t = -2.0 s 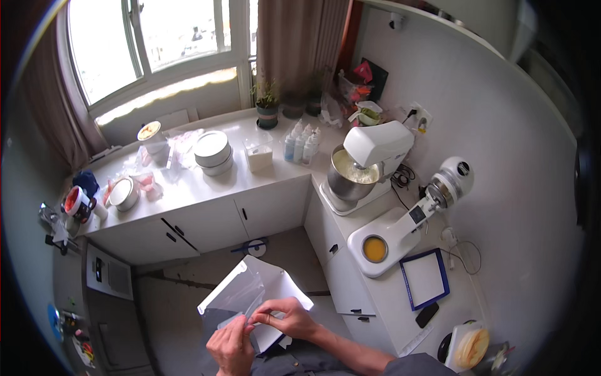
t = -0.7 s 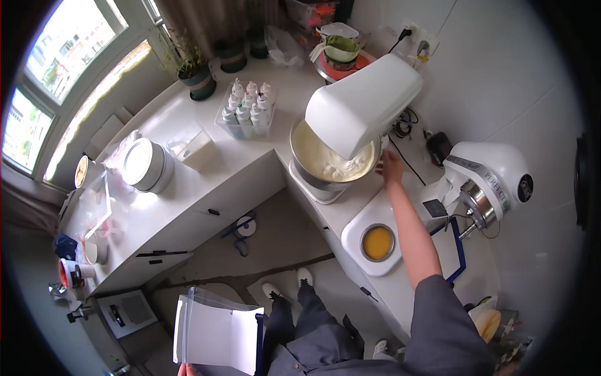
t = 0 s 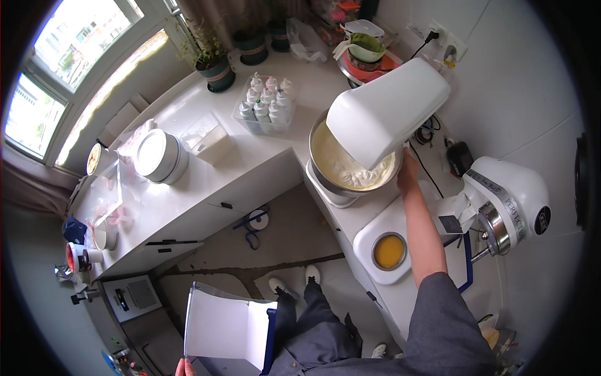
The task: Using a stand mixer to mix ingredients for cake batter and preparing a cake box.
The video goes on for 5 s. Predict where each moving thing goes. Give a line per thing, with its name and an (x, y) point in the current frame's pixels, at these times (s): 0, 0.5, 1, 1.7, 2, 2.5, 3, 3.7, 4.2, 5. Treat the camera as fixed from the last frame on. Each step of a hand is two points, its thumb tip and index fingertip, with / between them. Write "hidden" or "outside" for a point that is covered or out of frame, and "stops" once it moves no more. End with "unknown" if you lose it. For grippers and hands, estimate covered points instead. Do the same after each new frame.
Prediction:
white and blue cake box sleeve with clear panel: (229, 328) (225, 325) (227, 322) (244, 334) (270, 367) outside outside outside outside outside
left hand: (186, 364)/(182, 360) (184, 361)/(181, 357) (186, 357)/(181, 351) outside/(234, 374) outside outside outside outside outside outside
right hand: (405, 147)/(397, 150) (403, 147)/(396, 150) (405, 163)/(397, 165) (311, 310)/(304, 306) (309, 374)/(307, 362) outside outside outside outside outside

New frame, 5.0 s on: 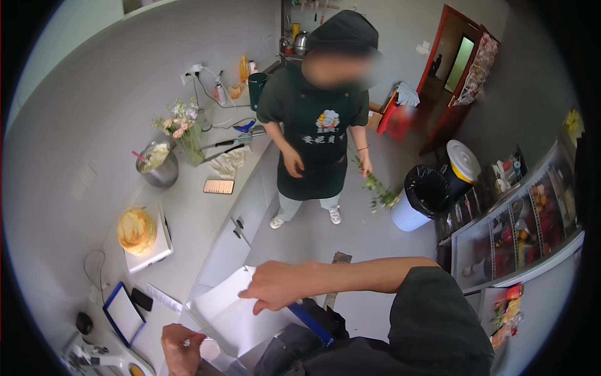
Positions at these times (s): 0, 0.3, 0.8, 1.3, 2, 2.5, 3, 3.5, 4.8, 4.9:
white and blue cake box sleeve with clear panel: (254, 324) (262, 312) (277, 306) (235, 304) (249, 328) (269, 311) (283, 306) (285, 311) (258, 312) (254, 308)
left hand: (202, 336)/(199, 335) (223, 317)/(216, 314) (243, 301)/(238, 296) (217, 314)/(212, 303) (196, 336)/(197, 333) (204, 325)/(205, 318) (230, 320)/(226, 316) (230, 317)/(226, 311) (202, 313)/(210, 314) (201, 310)/(210, 311)
right hand: (257, 310)/(255, 296) (263, 303)/(264, 291) (264, 291)/(265, 287) (253, 285)/(249, 281) (242, 276)/(241, 278) (255, 266)/(257, 267) (273, 272)/(278, 273) (274, 289)/(283, 276) (238, 249)/(239, 249) (237, 247)/(238, 247)

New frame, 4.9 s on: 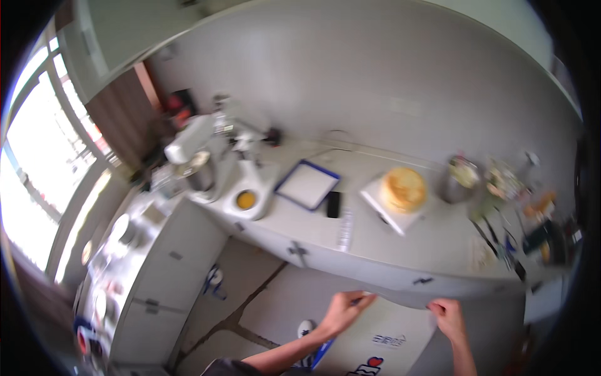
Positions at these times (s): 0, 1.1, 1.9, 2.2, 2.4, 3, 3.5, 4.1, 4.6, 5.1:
white and blue cake box sleeve with clear panel: (377, 338) (370, 339) (353, 321) (360, 317) (352, 330) (354, 338) (356, 341) (359, 344) (366, 306) (346, 315)
left hand: (370, 296)/(366, 300) (368, 307)/(359, 304) (357, 301)/(356, 296) (356, 315)/(355, 312) (327, 304)/(334, 313) (341, 321)/(334, 319) (359, 319)/(352, 314) (378, 324)/(373, 320) (352, 316)/(352, 309) (353, 347)/(346, 346)
right hand: (430, 306)/(429, 307) (415, 312)/(412, 307) (419, 300)/(417, 296) (383, 307)/(381, 306) (402, 295)/(398, 298) (399, 306)/(394, 308) (394, 321)/(387, 311) (398, 317)/(392, 316) (412, 307)/(408, 294) (405, 261)/(402, 248)

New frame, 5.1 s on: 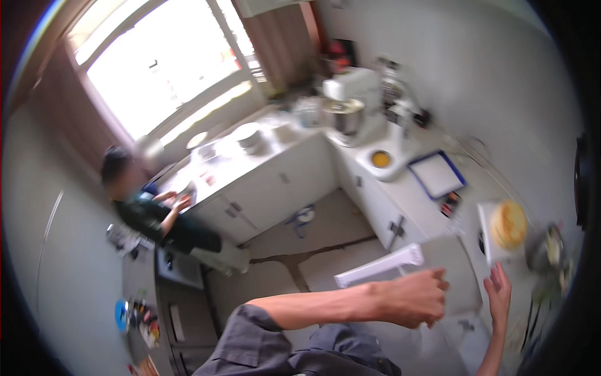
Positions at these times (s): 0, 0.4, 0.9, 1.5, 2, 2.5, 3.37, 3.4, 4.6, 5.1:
white and blue cake box sleeve with clear panel: (423, 296) (415, 263) (403, 214) (368, 202) (367, 200) (398, 204) (384, 211) (389, 209) (445, 128) (438, 128)
left hand: (421, 321)/(417, 317) (383, 301)/(383, 300) (312, 222)/(321, 218) (289, 204)/(303, 212) (313, 207)/(317, 209) (327, 208)/(326, 199) (342, 225)/(345, 192) (346, 223)/(350, 189) (422, 122)/(421, 107) (422, 120)/(418, 113)
right hand: (485, 281)/(489, 270) (455, 253)/(456, 254) (466, 210)/(475, 202) (448, 195)/(457, 185) (440, 195)/(453, 189) (437, 198)/(448, 198) (429, 236)/(436, 223) (432, 236)/(440, 223) (466, 134)/(471, 134) (473, 150)/(473, 154)

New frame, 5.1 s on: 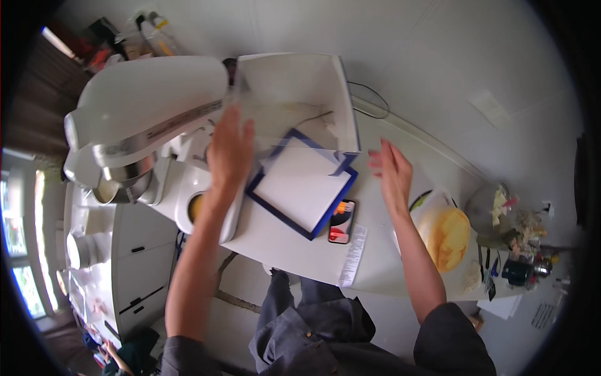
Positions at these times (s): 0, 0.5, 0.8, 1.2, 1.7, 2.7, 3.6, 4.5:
left hand: (251, 127)/(239, 108) (246, 312)/(246, 305) (255, 370)/(254, 367) (256, 343)/(258, 341) (127, 239)/(132, 239) (101, 183)/(105, 182) (102, 186)/(107, 184) (104, 178)/(107, 177)
right hand: (385, 148)/(381, 144) (311, 289)/(310, 291) (254, 280)/(257, 279) (237, 279)/(241, 279) (160, 177)/(165, 172) (173, 140)/(179, 138) (172, 129)/(176, 125) (140, 152)/(145, 147)

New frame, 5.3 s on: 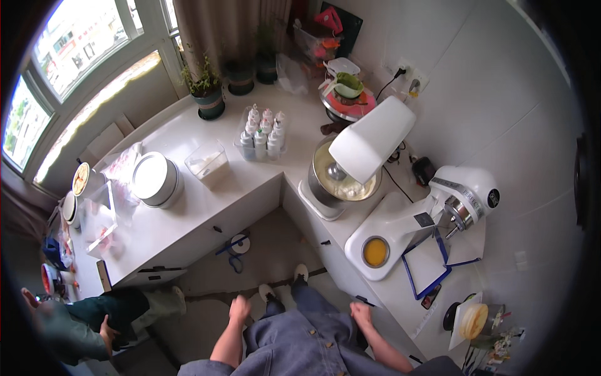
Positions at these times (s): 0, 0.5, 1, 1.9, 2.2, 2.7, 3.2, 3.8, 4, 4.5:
left hand: (251, 301)/(249, 303) (245, 318)/(243, 314) (281, 268)/(283, 269) outside outside outside outside (283, 325)/(298, 323) (282, 314)/(292, 311) (319, 222)/(330, 209)
right hand: (353, 305)/(352, 312) (350, 317)/(348, 318) (350, 335)/(348, 337) (351, 337)/(349, 339) (350, 338)/(347, 340) (337, 341)/(333, 343) (345, 345)/(342, 347) (349, 327)/(349, 327) (350, 325)/(350, 325) (354, 307)/(352, 310)

